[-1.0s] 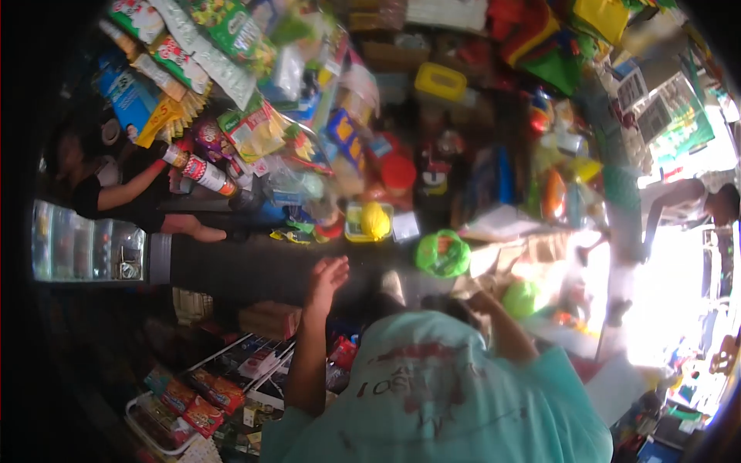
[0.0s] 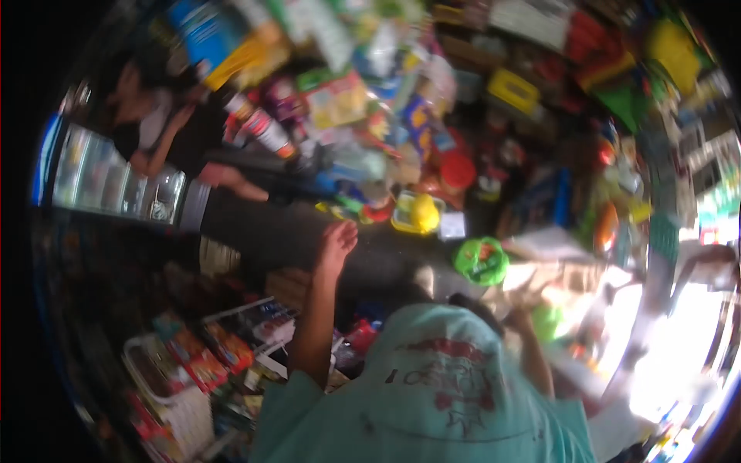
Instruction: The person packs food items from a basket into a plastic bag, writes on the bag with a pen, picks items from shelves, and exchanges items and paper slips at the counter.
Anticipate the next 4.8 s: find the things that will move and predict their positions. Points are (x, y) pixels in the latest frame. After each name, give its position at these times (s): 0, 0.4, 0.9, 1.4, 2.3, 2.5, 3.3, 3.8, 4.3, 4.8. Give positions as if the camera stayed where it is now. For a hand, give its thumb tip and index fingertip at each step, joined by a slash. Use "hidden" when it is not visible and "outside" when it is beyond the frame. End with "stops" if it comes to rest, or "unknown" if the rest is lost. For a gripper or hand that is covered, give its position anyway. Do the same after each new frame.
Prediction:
white paper slip: hidden hidden (189, 167) (224, 209) (344, 222) (425, 219) (547, 252) (563, 276) (662, 324) (674, 313)
left hand: (343, 224)/(343, 222) (295, 222)/(297, 218) (219, 216)/(225, 206) (207, 219)/(210, 203) (325, 222)/(337, 208) (410, 218)/(430, 207) (534, 246)/(549, 247) (550, 271)/(561, 277) (616, 305)/(614, 310) (610, 314)/(607, 317)
right hand: (508, 325)/(511, 323) (511, 293)/(509, 295) (508, 298)/(508, 289) (504, 289)/(504, 287) (462, 258)/(463, 254) (439, 246)/(444, 236) (548, 271)/(554, 268) (557, 295)/(563, 296) (664, 324)/(660, 328) (679, 313)/(679, 314)

